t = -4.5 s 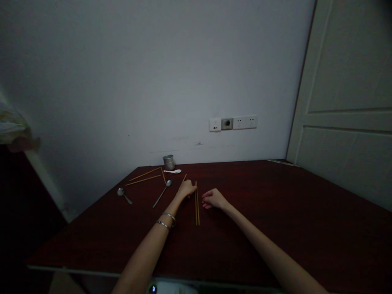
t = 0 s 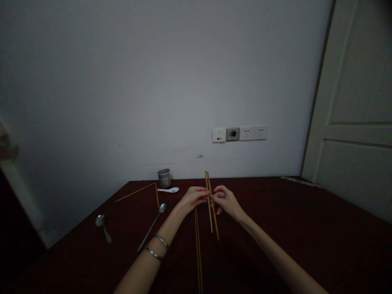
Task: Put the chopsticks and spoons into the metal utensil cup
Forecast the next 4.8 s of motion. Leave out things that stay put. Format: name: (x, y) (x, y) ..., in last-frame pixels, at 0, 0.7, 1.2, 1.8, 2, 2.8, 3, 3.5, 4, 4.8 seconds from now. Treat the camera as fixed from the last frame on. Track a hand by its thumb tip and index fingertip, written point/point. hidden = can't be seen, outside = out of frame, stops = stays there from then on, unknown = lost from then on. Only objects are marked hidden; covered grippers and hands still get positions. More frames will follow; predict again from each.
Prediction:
wooden chopstick: (209, 202) (210, 203) (209, 205) (208, 203) (207, 205) (206, 240) (206, 241) (205, 240) (204, 240) (204, 236)
wooden chopstick: (213, 205) (213, 205) (210, 206) (209, 206) (209, 208) (209, 245) (208, 245) (206, 244) (207, 244) (207, 238)
left hand: (210, 193)/(209, 191) (212, 194)/(211, 192) (211, 195)/(210, 194) (207, 194)/(207, 195) (207, 196)/(206, 196) (192, 198)/(193, 201) (192, 199)/(192, 201) (191, 201)/(191, 202) (191, 201)/(192, 203) (189, 205)/(192, 207)
right hand: (212, 197)/(215, 192) (211, 197)/(215, 194) (210, 198)/(212, 195) (207, 202)/(206, 201) (205, 204)/(206, 204) (206, 242)/(206, 233) (205, 241)/(206, 234) (204, 241)/(205, 235) (204, 238)/(205, 236) (216, 209)/(216, 205)

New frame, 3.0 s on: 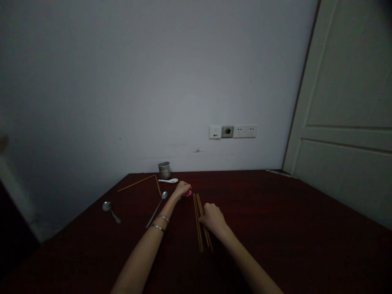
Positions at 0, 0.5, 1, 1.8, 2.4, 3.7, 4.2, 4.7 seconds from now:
wooden chopstick: (137, 183) (137, 183) (137, 183) (137, 183) (137, 183) (137, 183) (138, 181) (124, 162)
wooden chopstick: (159, 185) (159, 185) (159, 185) (159, 185) (159, 185) (159, 185) (156, 183) (156, 167)
left hand: (191, 187)/(191, 189) (190, 189)/(190, 190) (190, 190)/(191, 191) (188, 193)/(191, 194) (183, 174)/(185, 175) (132, 186)/(132, 188) (131, 185)/(132, 187) (128, 169)/(128, 169)
right hand: (204, 218)/(204, 213) (203, 218)/(203, 214) (203, 216)/(203, 215) (212, 195)/(212, 192) (213, 196)/(212, 192) unknown

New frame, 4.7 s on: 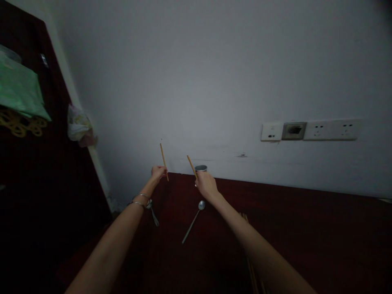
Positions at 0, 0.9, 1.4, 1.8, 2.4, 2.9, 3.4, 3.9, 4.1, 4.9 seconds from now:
wooden chopstick: (164, 163) (255, 181) (264, 190) (265, 194) (271, 198) (276, 205) (277, 207) (275, 223) (270, 242) (264, 257)
wooden chopstick: (194, 170) (258, 182) (261, 190) (262, 194) (269, 198) (274, 205) (275, 207) (275, 223) (271, 241) (266, 255)
left hand: (167, 169)/(167, 169) (259, 188)/(256, 188) (269, 198)/(265, 197) (268, 201)/(269, 202) (278, 208)/(275, 210) (283, 217)/(280, 217) (285, 220)/(280, 219) (254, 194)/(251, 198) (238, 188)/(236, 191) (232, 203)/(232, 205)
right hand: (199, 179)/(197, 178) (262, 192)/(260, 186) (264, 197)/(265, 192) (265, 201)/(264, 196) (273, 195)/(269, 197) (272, 190)/(272, 192) (273, 192)/(274, 195) (267, 205)/(271, 209) (262, 220)/(266, 225) (259, 240)/(261, 236)

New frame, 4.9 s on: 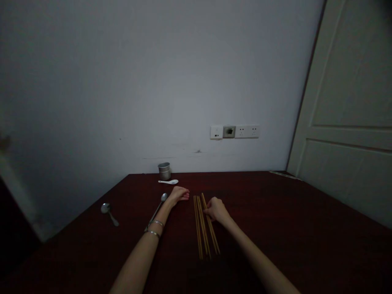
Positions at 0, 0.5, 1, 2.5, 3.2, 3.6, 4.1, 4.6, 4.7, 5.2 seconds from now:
long-handled metal spoon: (156, 211) (156, 211) (156, 211) (156, 211) (156, 211) (156, 211) (156, 211) (156, 214) (156, 213) (178, 184)
left hand: (189, 191)/(189, 192) (189, 192)/(189, 192) (189, 192)/(189, 193) (189, 193)/(191, 194) (178, 187)/(177, 187) (163, 203)/(159, 205) (161, 209)/(158, 209) (161, 210)/(159, 208) (162, 209)/(159, 207) (180, 182)/(179, 184)
right hand: (206, 212)/(207, 209) (206, 211)/(209, 208) (205, 211)/(207, 210) (217, 196)/(217, 193) (218, 197)/(217, 194) (218, 198)/(217, 195) (218, 198)/(218, 195) (218, 198)/(218, 195) (218, 198)/(218, 195) (211, 190)/(209, 187)

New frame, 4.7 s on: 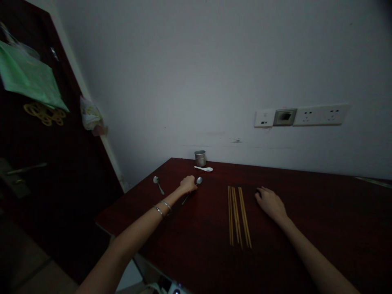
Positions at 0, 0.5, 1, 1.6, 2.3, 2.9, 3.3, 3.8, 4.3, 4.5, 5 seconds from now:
long-handled metal spoon: (192, 191) (212, 170) (236, 170) (255, 174) (259, 182) (261, 193) (253, 208) (252, 209) stops
left hand: (196, 189)/(195, 188) (214, 168)/(213, 170) (237, 167)/(236, 168) (254, 178)/(258, 177) (264, 180)/(262, 181) (247, 168)/(245, 174) (229, 168)/(228, 173) (226, 171)/(225, 177) (225, 174)/(224, 178) stops
right hand: (258, 193)/(257, 190) (249, 182)/(246, 178) (230, 180)/(230, 179) (259, 188)/(259, 189) (260, 163)/(261, 166) (256, 171)/(258, 172) (246, 187)/(249, 186) (244, 191)/(248, 192) stops

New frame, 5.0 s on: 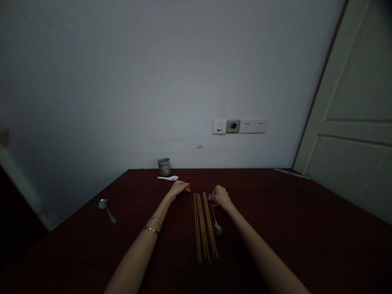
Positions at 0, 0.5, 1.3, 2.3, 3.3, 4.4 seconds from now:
short metal spoon: (107, 209) (107, 209) (107, 209) (109, 214) hidden (213, 177)
left hand: (190, 183)/(189, 188) (189, 185)/(189, 189) (171, 187)/(173, 188) (106, 214)/(108, 216) (129, 187)/(131, 187) (215, 176)/(214, 177)
right hand: (208, 199)/(212, 199) (216, 190)/(217, 192) (225, 194)/(224, 190) stops

